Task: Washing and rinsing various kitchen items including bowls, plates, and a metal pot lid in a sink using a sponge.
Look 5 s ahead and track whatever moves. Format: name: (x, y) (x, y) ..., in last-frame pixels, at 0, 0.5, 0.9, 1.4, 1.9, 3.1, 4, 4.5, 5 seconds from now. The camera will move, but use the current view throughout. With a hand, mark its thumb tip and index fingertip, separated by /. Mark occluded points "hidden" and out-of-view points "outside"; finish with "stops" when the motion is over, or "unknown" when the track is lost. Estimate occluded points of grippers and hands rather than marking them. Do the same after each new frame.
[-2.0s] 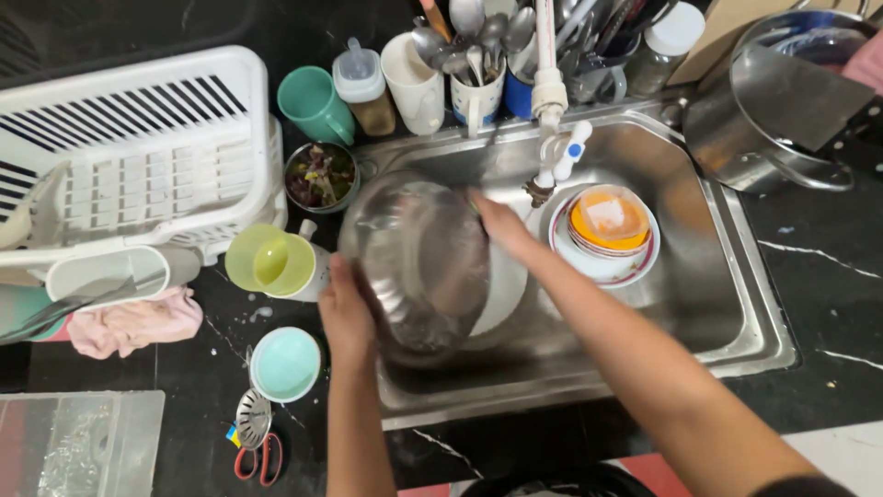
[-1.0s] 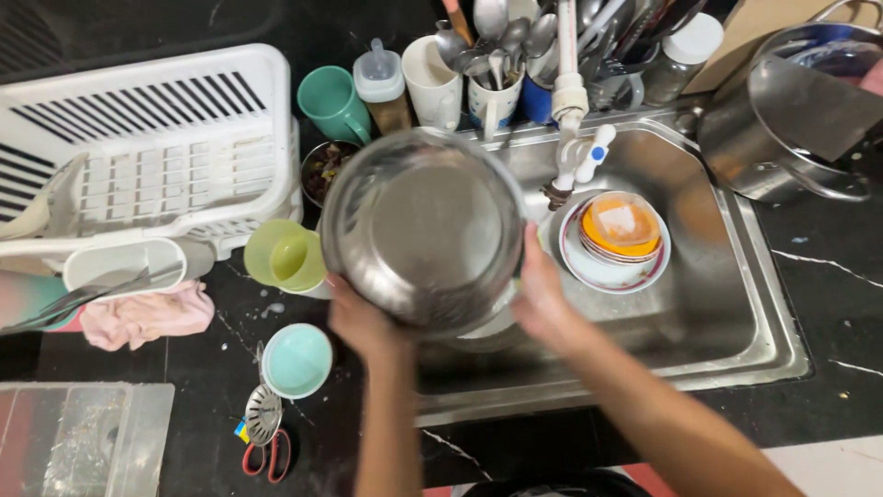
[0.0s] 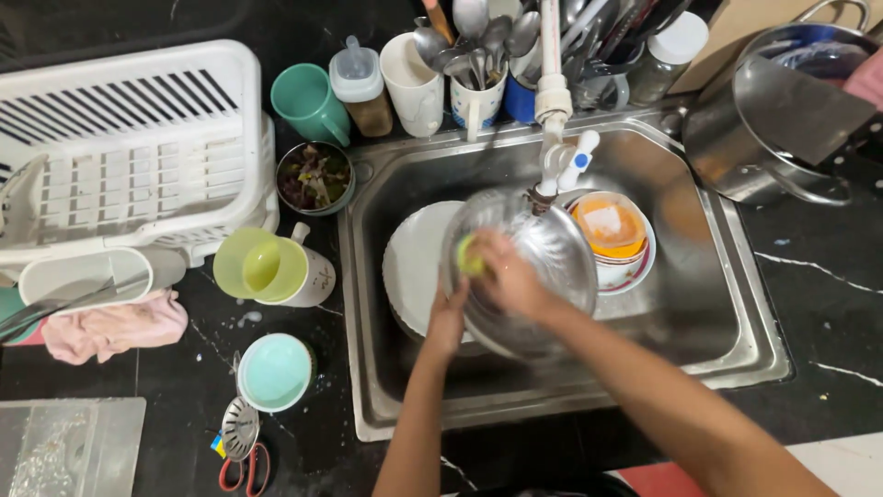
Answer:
shallow steel bowl: (520, 273) (492, 256) (485, 259) (480, 282) (549, 252) (588, 266) (584, 235) stops
yellow-green sponge: (470, 255) (512, 248) (520, 227) (273, 365) stops
small clear plastic container: (607, 221) (607, 221) (607, 221) (607, 221) (607, 221) (622, 221) (590, 214) (500, 236) (508, 224)
orange plastic bowl: (608, 232) (608, 232) (608, 232) (608, 232) (608, 232) (617, 239) (576, 223) stops
stack of pink-rimmed plates and bowls: (610, 257) (610, 257) (610, 257) (610, 257) (606, 245) (616, 253) (583, 234) stops
left hand: (461, 276)/(458, 264) (452, 264)/(434, 249) (441, 268)/(426, 255) (454, 309)/(414, 289) (535, 259)/(485, 220) (572, 292)/(538, 284) (517, 267)/(525, 264) (481, 232)/(488, 223) (488, 209)/(493, 212)
right hand: (483, 276)/(473, 253) (534, 223)/(502, 221) (497, 223)/(494, 235) (304, 409)/(280, 375) (624, 286)/(641, 296) (642, 284)/(651, 262) (622, 212)/(617, 189) (502, 278)/(506, 234) (533, 206)/(525, 215)

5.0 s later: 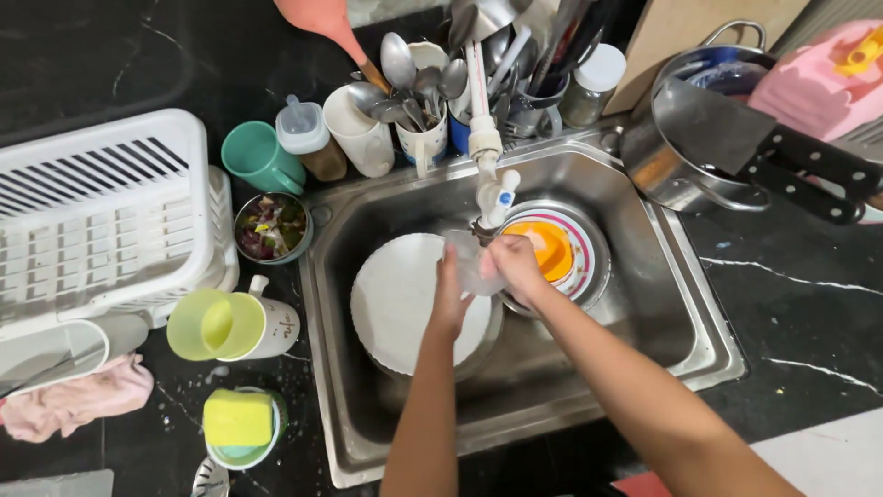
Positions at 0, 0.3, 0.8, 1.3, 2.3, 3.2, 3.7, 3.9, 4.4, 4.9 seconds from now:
small clear plastic container: (472, 262) (469, 259) (490, 278) (470, 274) (479, 273) (262, 303) (26, 264) (73, 260) (87, 275) (87, 275)
left hand: (449, 252)/(457, 253) (468, 243)/(457, 240) (466, 247)/(468, 276) (448, 267)/(465, 272) (461, 256)/(456, 253) (201, 309)/(193, 301) (3, 304)/outside (46, 288)/(42, 270) (50, 237)/(53, 226) (502, 251)/(489, 250)
right hand: (493, 244)/(487, 253) (494, 245)/(483, 248) (509, 234)/(501, 256) (476, 240)/(493, 248) (507, 251)/(489, 261) (250, 395)/(193, 304) (8, 327)/outside (49, 309)/(21, 248) (62, 245)/(52, 224) (491, 264)/(490, 250)

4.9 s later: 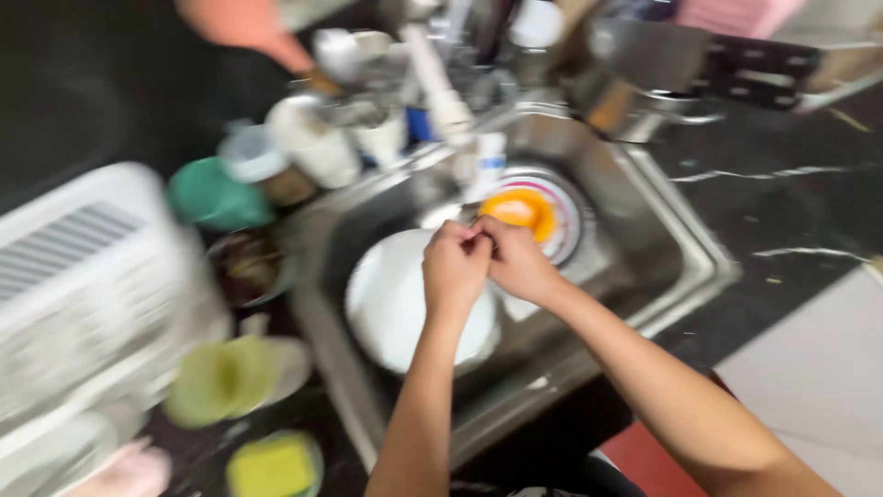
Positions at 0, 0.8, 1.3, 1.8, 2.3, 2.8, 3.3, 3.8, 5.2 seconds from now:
orange plastic bowl: (519, 214) (513, 246) (502, 234) (449, 270) (460, 269) (478, 275) (455, 290) (463, 263) (451, 277)
left hand: (483, 235)/(471, 238) (497, 258)/(488, 242) (475, 241)/(469, 237) (428, 275)/(433, 262) (435, 259)/(422, 262) (433, 257)/(448, 257) (413, 275)/(427, 287) (438, 266)/(428, 252) (415, 267)/(406, 270)
right hand: (477, 251)/(472, 237) (548, 264)/(543, 254) (507, 257)/(507, 241) (463, 308)/(458, 277) (492, 244)/(471, 251) (493, 231)/(482, 241) (480, 258)/(477, 259) (487, 250)/(483, 231) (475, 244)/(461, 243)

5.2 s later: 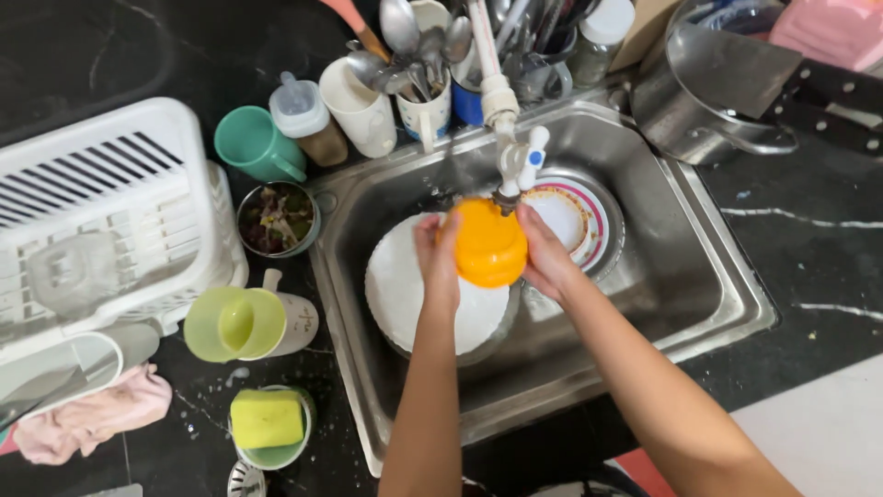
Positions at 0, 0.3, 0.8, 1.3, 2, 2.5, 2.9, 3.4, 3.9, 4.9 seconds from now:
orange plastic bowl: (488, 243) (410, 235) (5, 231) (99, 235) (93, 229) stops
white bowl with orange patterned rim: (553, 221) (553, 221) (553, 221) (553, 221) (553, 221) (540, 224) (539, 236) (502, 236) (483, 243) (484, 241)
left hand: (455, 225)/(445, 227) (409, 222)/(369, 193) outside (103, 223)/(63, 243) (453, 236)/(460, 240) (515, 235)/(519, 231) (506, 240)/(491, 220) (458, 238)/(461, 230) (443, 246)/(450, 241) (455, 209)/(455, 212)
right hand: (523, 213)/(506, 210) (428, 227)/(427, 197) (4, 189)/(39, 161) (97, 217)/(117, 205) (454, 256)/(455, 245) (562, 263)/(556, 247) (549, 240)/(553, 230) (471, 258)/(462, 244) (466, 260)/(457, 243) (527, 216)/(499, 216)

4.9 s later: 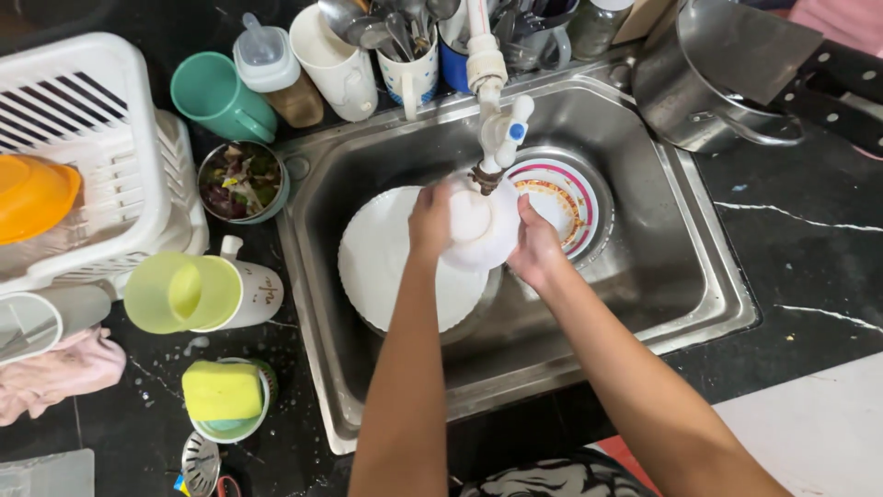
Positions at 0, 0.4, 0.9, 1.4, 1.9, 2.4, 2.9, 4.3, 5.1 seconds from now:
white bowl with orange patterned rim: (476, 221) (476, 206) (477, 210) (473, 236) (405, 225) outside (22, 186) stops
white bowl with orange patterned rim: (545, 210) (545, 210) (545, 210) (545, 210) (545, 210) (545, 210) (545, 210) (502, 214) (448, 214)
left hand: (446, 184)/(445, 187) (429, 199)/(443, 212) (441, 225)/(424, 196) (437, 241)/(420, 212) (383, 288)/(339, 203) outside (67, 127)/(31, 106) (463, 213)/(486, 210) (425, 201)/(422, 205)
right hand: (525, 195)/(494, 194) (515, 195)/(501, 218) (500, 234)/(509, 191) (509, 260)/(502, 246) (462, 233)/(447, 197) (71, 180)/(45, 143) (118, 141)/(92, 119) (506, 214)/(508, 195) (463, 232)/(451, 223)

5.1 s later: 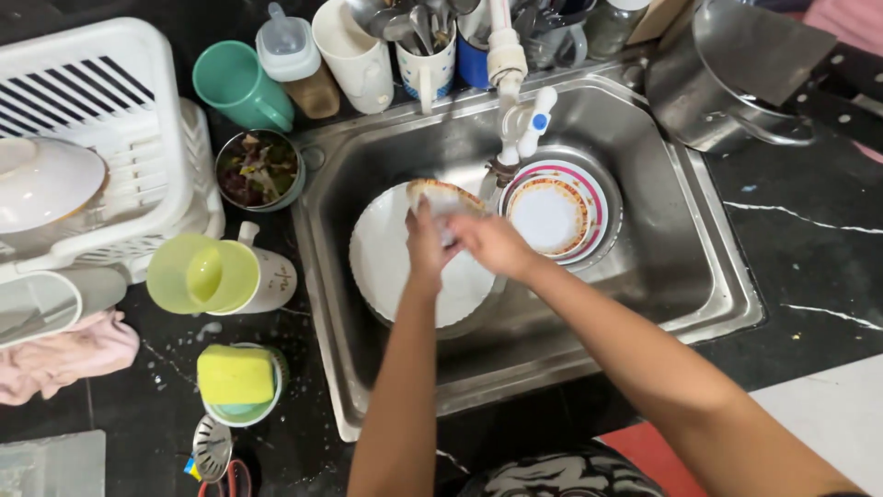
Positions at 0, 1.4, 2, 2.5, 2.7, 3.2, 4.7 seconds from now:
white bowl with orange patterned rim: (444, 214) (507, 212) (493, 213) (485, 241) (481, 245) (481, 208) outside
left hand: (422, 201)/(419, 206) (465, 187)/(448, 188) (459, 232)/(466, 226) (454, 213)/(427, 189) (433, 223)/(442, 226) (434, 196)/(442, 195) (148, 132)/(160, 128)
right hand: (458, 232)/(447, 224) (545, 209)/(532, 191) (540, 206)/(523, 169) (497, 260)/(487, 269) (503, 258)/(494, 282) (526, 258)/(547, 192) (167, 166)/(132, 129)

